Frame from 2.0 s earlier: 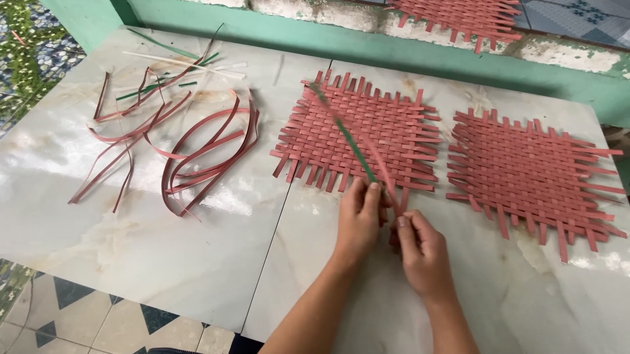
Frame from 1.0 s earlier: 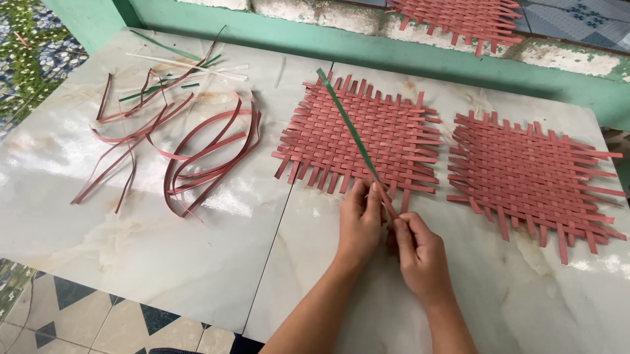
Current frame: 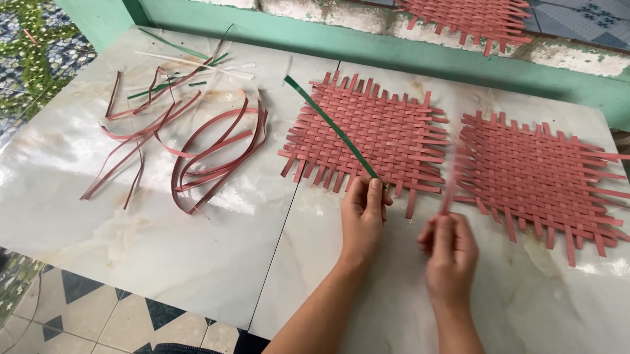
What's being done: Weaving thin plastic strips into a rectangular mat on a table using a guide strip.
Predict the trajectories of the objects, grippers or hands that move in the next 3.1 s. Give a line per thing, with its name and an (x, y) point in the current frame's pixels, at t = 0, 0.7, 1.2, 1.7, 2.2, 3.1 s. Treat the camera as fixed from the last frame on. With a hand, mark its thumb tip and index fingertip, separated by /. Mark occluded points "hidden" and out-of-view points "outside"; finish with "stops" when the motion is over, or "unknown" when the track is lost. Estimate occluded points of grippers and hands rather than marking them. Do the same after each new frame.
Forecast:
green plastic strip: (335, 127) (382, 133) (374, 132) (366, 131) (531, 199) (500, 184)
pink plastic strip: (453, 182) (487, 172) (540, 167) (422, 168) (547, 197) (535, 181)
left hand: (376, 181)/(383, 194) (391, 187)/(398, 198) (414, 212)/(419, 215) (387, 184)/(394, 197) (428, 228)/(432, 229) (425, 222)/(429, 223)
right hand: (444, 218)/(428, 226) (455, 217)/(439, 223) (479, 218)/(462, 224) (428, 215)/(415, 225) (486, 220)/(469, 231) (479, 222)/(464, 227)

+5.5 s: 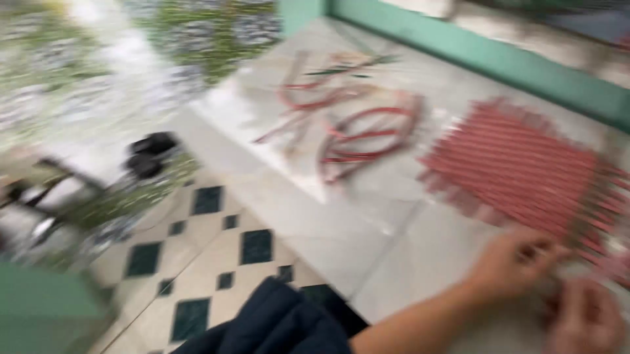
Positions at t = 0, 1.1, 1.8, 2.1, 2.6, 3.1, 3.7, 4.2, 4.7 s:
green plastic strip: (594, 192) (629, 200) (549, 201) (557, 194) (568, 199) outside outside outside outside
pink woven mat: (522, 172) (522, 172) (522, 172) (522, 172) (522, 172) (522, 172) (522, 172) (538, 170) (535, 204)
left hand: (560, 255)/(563, 260) (622, 288)/(623, 289) (618, 294)/(612, 289) (609, 287)/(610, 287) (613, 290)/(609, 292) (601, 291)/(585, 294) (598, 304)/outside (582, 240)/(589, 205) (576, 274)/(556, 249)

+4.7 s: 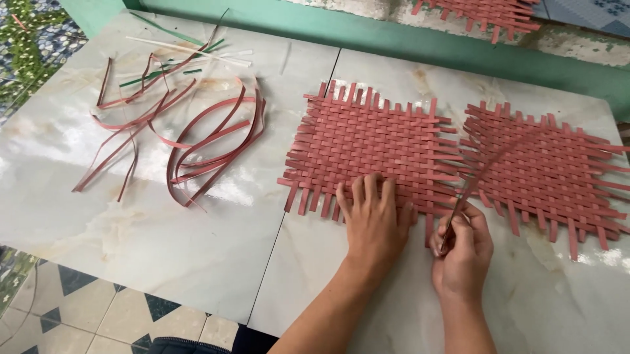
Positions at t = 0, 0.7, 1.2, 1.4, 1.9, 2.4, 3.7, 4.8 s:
green plastic strip: (463, 197) (441, 178) (426, 181) (428, 181) (481, 180) (500, 168) hidden (217, 128)
pink plastic strip: (479, 174) (443, 139) (395, 169) (390, 167) (383, 175) (385, 169) (293, 89) (220, 127)
left hand: (408, 204)/(390, 189) (405, 207)/(388, 175) (405, 207)/(388, 176) (405, 207)/(389, 175) (399, 200)/(389, 179) (397, 192)/(408, 188) (293, 134)/(310, 134) (391, 180)/(377, 150)
right hand: (457, 217)/(449, 211) (447, 210)/(441, 198) (455, 209)/(437, 199) (459, 209)/(434, 202) (440, 211)/(430, 214) (431, 216)/(433, 213) (438, 209)/(424, 209) (402, 182)/(411, 170)

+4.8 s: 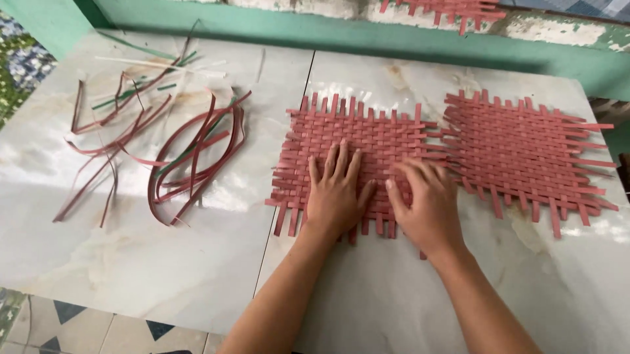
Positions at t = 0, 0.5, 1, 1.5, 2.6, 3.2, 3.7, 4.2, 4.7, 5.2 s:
left hand: (376, 184)/(359, 154) (373, 181)/(357, 150) (375, 182)/(359, 150) (378, 187)/(364, 156) (360, 180)/(353, 201) (357, 180)/(351, 201) (354, 184)/(348, 198) (359, 186)/(355, 201) (363, 157)/(354, 152) (357, 138)/(348, 140)
right hand: (386, 186)/(394, 172) (444, 158)/(455, 141) (494, 146)/(496, 154) (381, 179)/(396, 152) (388, 197)/(402, 220) (398, 202)/(404, 229) (396, 200)/(407, 229) (394, 205)/(408, 233) (377, 172)/(387, 161) (383, 144)/(393, 159)

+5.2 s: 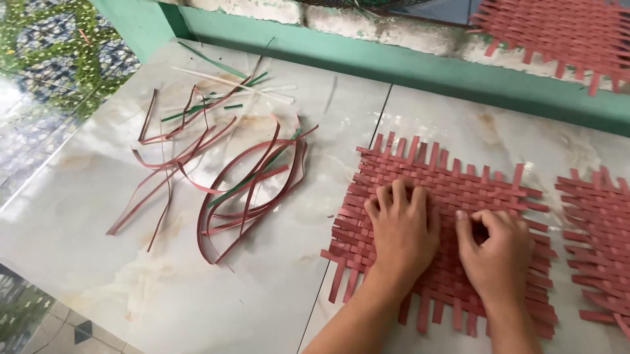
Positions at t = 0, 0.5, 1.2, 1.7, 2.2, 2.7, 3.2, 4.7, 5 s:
pink plastic strip: (256, 177) (256, 177) (256, 177) (256, 177) (256, 177) (256, 177) (256, 177) (258, 159) (444, 149)
kinked pink plastic strip: hidden hidden hidden hidden hidden hidden hidden (500, 212) (504, 183)
left hand: (432, 204)/(420, 202) (487, 227)/(489, 199) (493, 228)/(477, 171) (490, 220)/(493, 181) (486, 218)/(486, 174) (447, 202)/(447, 193) (294, 196)/(285, 176) (255, 178)/(258, 178) (434, 196)/(433, 204)
right hand: (460, 212)/(471, 232) (484, 216)/(488, 193) (498, 210)/(518, 181) (503, 206)/(531, 181) (500, 203)/(518, 176) (458, 207)/(451, 200) (444, 204)/(439, 205) (501, 201)/(473, 205) (501, 196)/(475, 209)

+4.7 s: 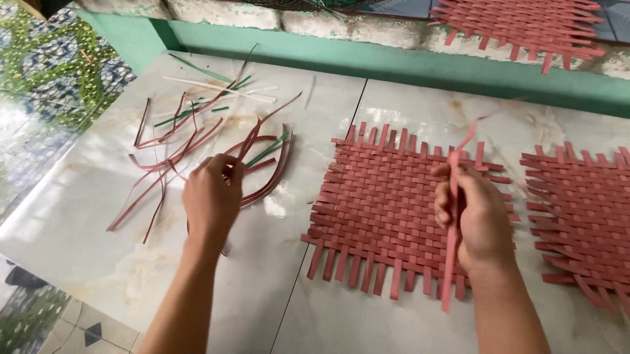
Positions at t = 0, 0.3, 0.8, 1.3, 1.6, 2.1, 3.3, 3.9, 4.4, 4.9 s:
pink plastic strip: (241, 152) (404, 128) (437, 140) (389, 146) (388, 140) (431, 144) (441, 160) (374, 129) (403, 132) (364, 129)
kinked pink plastic strip: (455, 182) (458, 156) (439, 170) (410, 172) (415, 167) (482, 140) (500, 142) (425, 141) (493, 134) (426, 133)
left hand: (238, 169)/(241, 170) (394, 170)/(396, 179) (427, 183)/(430, 189) (411, 175)/(412, 174) (407, 174)/(411, 166) (422, 181)/(429, 176) (432, 186)/(435, 185) (391, 166)/(396, 166) (408, 175)/(413, 173) (380, 160)/(388, 166)
right hand: (456, 172)/(432, 178) (456, 168)/(435, 182) (443, 186)/(434, 186) (416, 201)/(413, 171) (428, 196)/(422, 199) (466, 179)/(460, 179) (478, 178)/(467, 178) (432, 185)/(424, 185) (476, 177)/(464, 178) (430, 186)/(423, 185)

